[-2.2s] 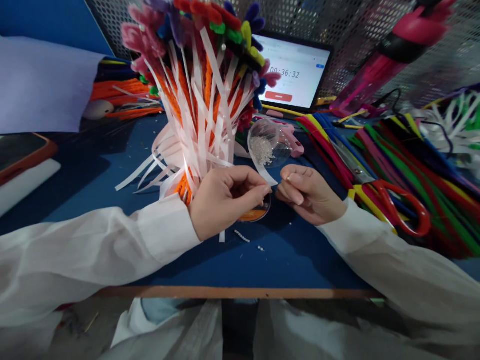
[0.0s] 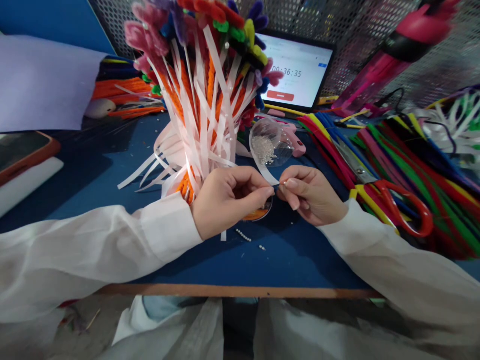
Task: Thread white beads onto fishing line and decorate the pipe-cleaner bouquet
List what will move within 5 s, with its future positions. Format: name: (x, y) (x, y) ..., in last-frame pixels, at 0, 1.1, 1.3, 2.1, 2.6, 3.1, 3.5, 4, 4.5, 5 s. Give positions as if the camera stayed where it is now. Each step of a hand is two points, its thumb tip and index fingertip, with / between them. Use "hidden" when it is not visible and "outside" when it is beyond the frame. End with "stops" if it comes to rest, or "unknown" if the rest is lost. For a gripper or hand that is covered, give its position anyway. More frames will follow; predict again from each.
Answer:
small white bead: hidden hidden hidden hidden hidden hidden (272, 158) (285, 176) (281, 183) (280, 185)
left hand: (281, 198)/(269, 199) (286, 197)/(276, 200) (290, 197)/(281, 191) (277, 194)/(271, 199) (282, 199)/(271, 199) (280, 200)/(271, 200) (277, 195)/(270, 198) (274, 189)/(267, 196) (274, 192)/(266, 198) (275, 195)/(265, 199)
right hand: (283, 179)/(279, 186) (280, 184)/(278, 188) (283, 181)/(282, 185) (275, 168)/(273, 166) (273, 163)/(271, 160) (279, 163)/(271, 165) (276, 160)/(272, 160) (285, 173)/(279, 177) (280, 183)/(276, 185) (279, 184)/(274, 186)

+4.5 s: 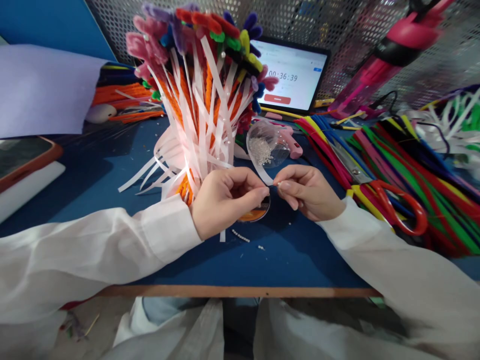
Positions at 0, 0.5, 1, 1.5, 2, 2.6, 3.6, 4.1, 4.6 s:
left hand: (270, 193)/(263, 198) (272, 196)/(262, 200) (272, 195)/(262, 200) (273, 198)/(264, 200) (277, 202)/(269, 202) (281, 197)/(271, 200) (278, 198)/(272, 200) (272, 193)/(272, 199) (271, 196)/(271, 201)
right hand: (276, 184)/(272, 186) (275, 185)/(271, 187) (274, 187)/(271, 188) (272, 190)/(270, 191) (271, 190)/(270, 190) (271, 192)/(272, 191) (274, 186)/(272, 190) (279, 172)/(273, 177) (274, 163)/(275, 160)

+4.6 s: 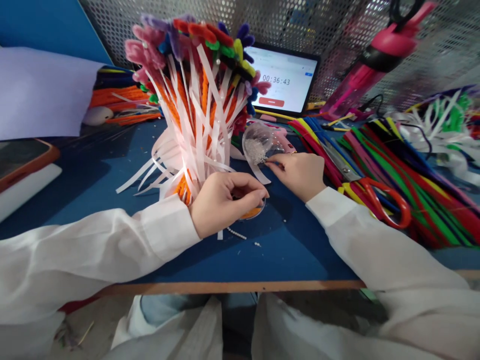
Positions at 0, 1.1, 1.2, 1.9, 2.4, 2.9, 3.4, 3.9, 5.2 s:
small white bead: hidden (267, 164) (271, 169) (277, 177) (274, 180) (274, 180) (274, 181) (274, 179) (271, 182)
right hand: (269, 164)/(270, 160) (268, 166)/(268, 167) (270, 169)/(268, 171) (272, 173)/(274, 180) (270, 177)/(270, 185) (271, 176)/(271, 185) (270, 178)/(270, 185) stops

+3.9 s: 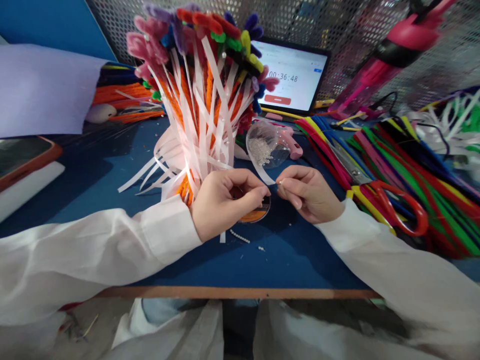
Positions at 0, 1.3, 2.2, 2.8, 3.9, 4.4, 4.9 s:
small white bead: (281, 181) (278, 184) (273, 191) hidden hidden hidden hidden
left hand: (269, 191)/(263, 200) (269, 194)/(265, 202) (281, 201)/(274, 204) (279, 196)/(277, 196) (277, 197)/(271, 199) stops
right hand: (276, 179)/(277, 184) (275, 183)/(275, 187) (272, 191)/(273, 193) (275, 187)/(275, 188) (273, 173)/(271, 174) (270, 162)/(271, 159) (274, 158)/(273, 159)

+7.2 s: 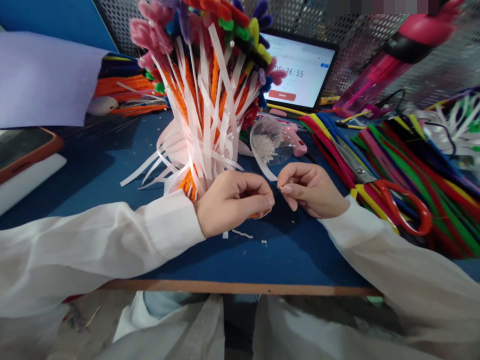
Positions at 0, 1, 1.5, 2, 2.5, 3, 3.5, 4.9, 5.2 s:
small white bead: hidden hidden hidden hidden hidden hidden hidden (271, 159) (284, 169)
left hand: (277, 203)/(269, 210) (277, 205)/(271, 214) (281, 203)/(274, 213) (282, 204)/(273, 214) (284, 203)/(278, 206) (283, 201)/(276, 207) (288, 199)/(280, 201) (281, 193)/(274, 197) (279, 191)/(272, 196)
right hand: (277, 187)/(279, 187) (275, 195)/(277, 192) (276, 194)/(276, 191) (277, 195)/(278, 192) (278, 195)/(280, 192) (278, 194)/(278, 192) (280, 191)/(280, 189) (276, 161)/(273, 160) (284, 167)/(280, 172)

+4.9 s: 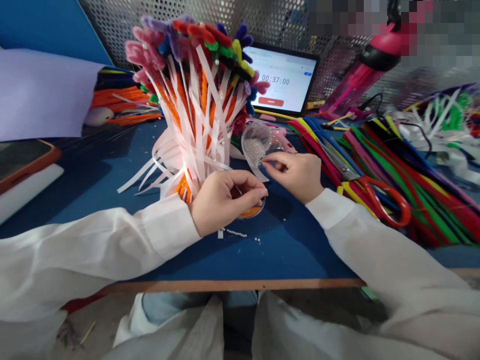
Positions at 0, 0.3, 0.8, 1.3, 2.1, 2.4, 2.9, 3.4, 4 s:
small white bead: (262, 162) (272, 171) (272, 179) (272, 181) (270, 186) (269, 188) (271, 184) (267, 187) hidden
left hand: (269, 193)/(263, 197) (267, 191)/(261, 195) (273, 197)/(263, 199) (277, 198)/(264, 205) (273, 198)/(262, 209) (280, 197)/(261, 209) (274, 191)/(261, 197) (277, 195)/(264, 200) (272, 192)/(267, 194)
right hand: (267, 163)/(264, 163) (271, 169)/(269, 173) (271, 174)/(269, 183) (271, 178)/(267, 184) (268, 182)/(267, 190) (266, 185)/(264, 191) (269, 180)/(267, 185) (268, 183)/(266, 187) (269, 179)/(269, 183)

